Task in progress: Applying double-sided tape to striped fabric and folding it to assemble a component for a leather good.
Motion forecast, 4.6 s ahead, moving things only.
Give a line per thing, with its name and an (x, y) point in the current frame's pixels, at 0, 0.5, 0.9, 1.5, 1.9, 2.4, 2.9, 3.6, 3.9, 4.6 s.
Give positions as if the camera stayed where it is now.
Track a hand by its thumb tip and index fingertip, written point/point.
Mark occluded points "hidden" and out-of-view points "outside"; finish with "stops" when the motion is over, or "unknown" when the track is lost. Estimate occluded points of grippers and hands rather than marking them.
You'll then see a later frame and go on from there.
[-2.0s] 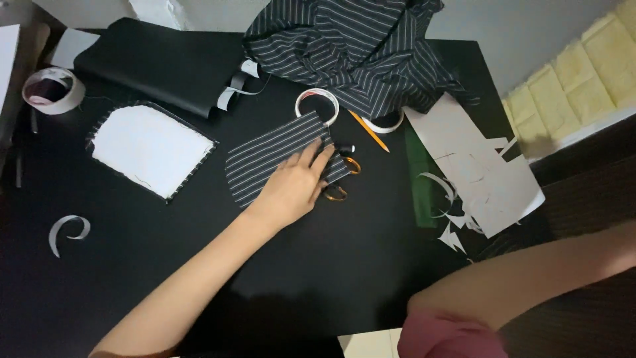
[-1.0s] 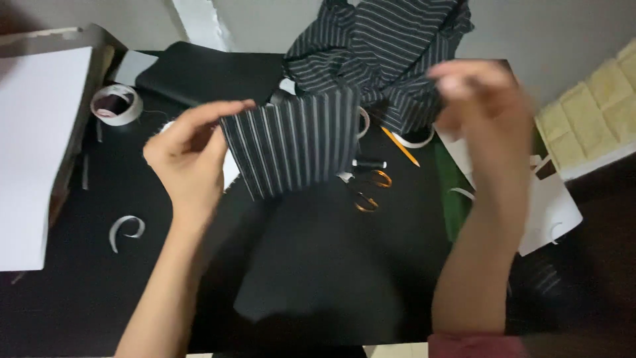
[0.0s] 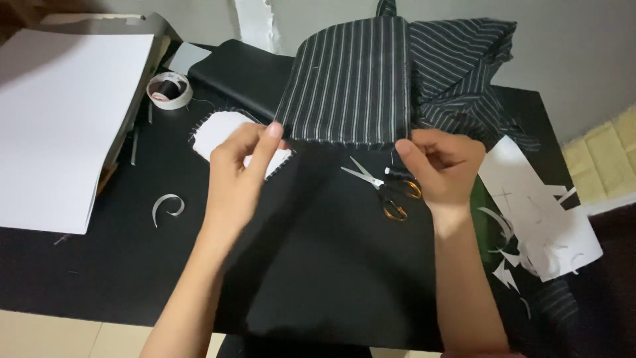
stitched black striped fabric piece: (348, 87) (330, 97) (343, 125) (359, 162) (377, 177) (350, 193) (328, 202) (360, 126) (317, 132) (296, 140)
left hand: (274, 125)/(288, 144) (297, 147)/(293, 141) (303, 152)/(291, 136) (294, 142)/(286, 107) (336, 151)/(334, 148) (300, 141)/(313, 138) (296, 128)/(293, 110) (366, 210)/(334, 162) (306, 146)/(308, 148) (292, 184)/(223, 204)
right hand: (396, 139)/(404, 146) (398, 144)/(395, 144) (401, 150)/(406, 143) (435, 132)/(430, 144) (434, 118)/(426, 107) (440, 126)/(444, 100) (415, 162)/(415, 165) (363, 178)/(373, 190) (393, 170)/(373, 149) (425, 174)/(420, 162)

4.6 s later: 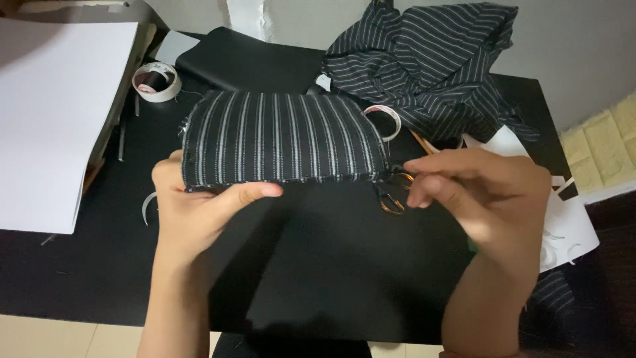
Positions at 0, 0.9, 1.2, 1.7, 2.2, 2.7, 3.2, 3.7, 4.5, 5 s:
stitched black striped fabric piece: (283, 139) (329, 134) (344, 203) (344, 210) (395, 110) (347, 97) (361, 155) (364, 248) (267, 66) (244, 71)
sewing needle with black thread: (403, 169) (363, 169) hidden hidden hidden hidden hidden hidden hidden hidden
left hand: (280, 187)/(205, 211) (350, 164)/(358, 140) (343, 145)/(354, 145) (363, 126)/(376, 117) (268, 68)/(309, 118) (335, 113)/outside (200, 35)/outside (375, 225)/(374, 221) (228, 76)/(226, 81) (231, 79)/(216, 89)
right hand: (421, 176)/(416, 162) (371, 174)/(379, 165) (393, 172)/(392, 169) (390, 177)/(387, 175) (473, 129)/(473, 124) (416, 146)/(422, 143) (465, 172)/(463, 171) (381, 176)/(385, 185) unknown

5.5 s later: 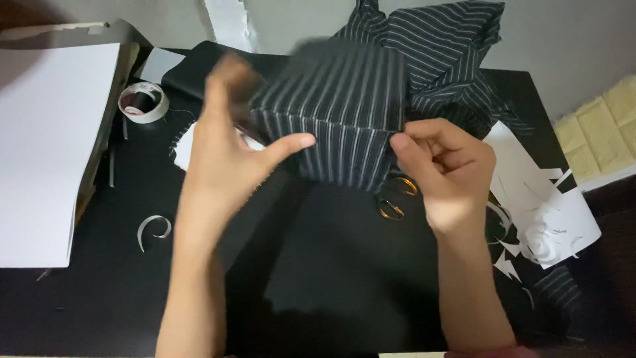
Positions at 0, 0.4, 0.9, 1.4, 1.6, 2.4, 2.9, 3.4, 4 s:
stitched black striped fabric piece: (338, 114) (365, 184) (368, 172) (367, 161) (371, 165) (385, 163) (388, 163) (393, 161) (391, 144)
sewing needle with black thread: hidden hidden (392, 150) (383, 157) (385, 160) (391, 166) (393, 166) (395, 167) hidden
left hand: (314, 137)/(246, 77) (361, 145)/(368, 137) (357, 141)/(361, 137) (345, 139)/(362, 145) (356, 144)/(367, 148) (373, 158)/(376, 156) (374, 158)/(377, 159) (370, 160)/(384, 160) (363, 159)/(390, 157)
right hand: (397, 138)/(396, 142) (390, 153)/(384, 145) (402, 153)/(403, 149) (389, 157)/(397, 154) (392, 160)/(399, 157) (402, 165)/(406, 164) (401, 167)/(407, 164) (405, 163)/(409, 163) (403, 157)/(409, 156)

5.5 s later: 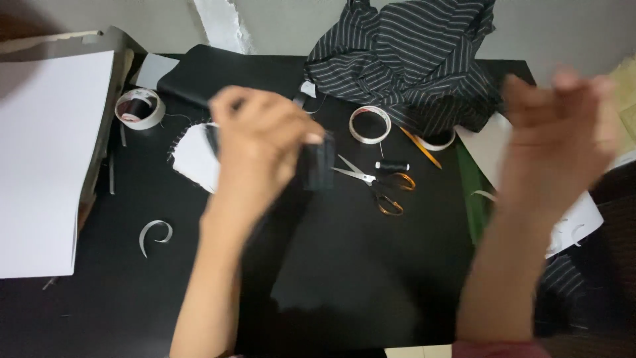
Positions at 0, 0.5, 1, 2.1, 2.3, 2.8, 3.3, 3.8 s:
stitched black striped fabric piece: (313, 161) (249, 155) (290, 147) (298, 109) (311, 86) (264, 123) (253, 120) (343, 122)
left hand: (300, 123)/(319, 135) (249, 107)/(255, 121) (290, 111)/(294, 116) (323, 137)/(316, 127) (227, 92)/(200, 53) (264, 136)/(237, 116) (254, 129)/(147, 57) (341, 131)/(322, 77)

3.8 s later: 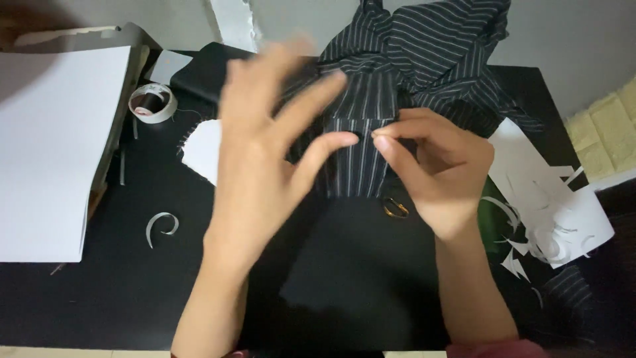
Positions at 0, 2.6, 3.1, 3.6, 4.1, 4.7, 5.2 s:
stitched black striped fabric piece: (353, 124) (311, 123) (292, 112) (294, 121) (364, 85) (330, 81) (325, 91)
left hand: (350, 134)/(334, 78) (294, 106)/(304, 113) (347, 151)/(356, 154) (368, 171)/(372, 175) (306, 110)/(293, 62) (306, 110)/(214, 5) (323, 149)/(324, 113)

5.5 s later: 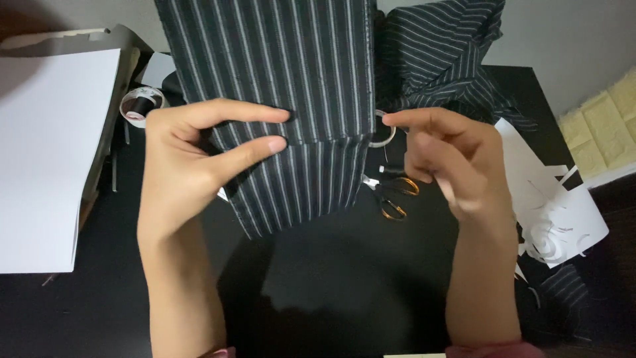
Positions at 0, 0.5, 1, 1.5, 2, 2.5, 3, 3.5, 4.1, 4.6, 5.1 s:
stitched black striped fabric piece: (283, 114) (288, 135) (279, 147) (303, 158) (315, 96) (276, 80) (218, 109) (207, 115) (216, 138) (246, 127) (219, 122)
left hand: (285, 140)/(279, 117) (285, 144)/(282, 116) (272, 142)/(266, 99) (221, 74)/(254, 63) (365, 151)/(364, 131) (313, 118)/(292, 99) (331, 129)/(312, 106) (346, 133)/(332, 116) (358, 147)/(359, 138) (348, 135)/(337, 118) (349, 134)/(348, 129)
right hand: (416, 134)/(388, 122) (375, 153)/(379, 174) (434, 114)/(431, 97) (422, 137)/(409, 133) (379, 143)/(380, 148) (393, 151)/(382, 112) (362, 165)/(374, 172) (365, 167)/(374, 176) (370, 163)/(375, 171) (367, 154)/(372, 165) (357, 154)/(360, 161)

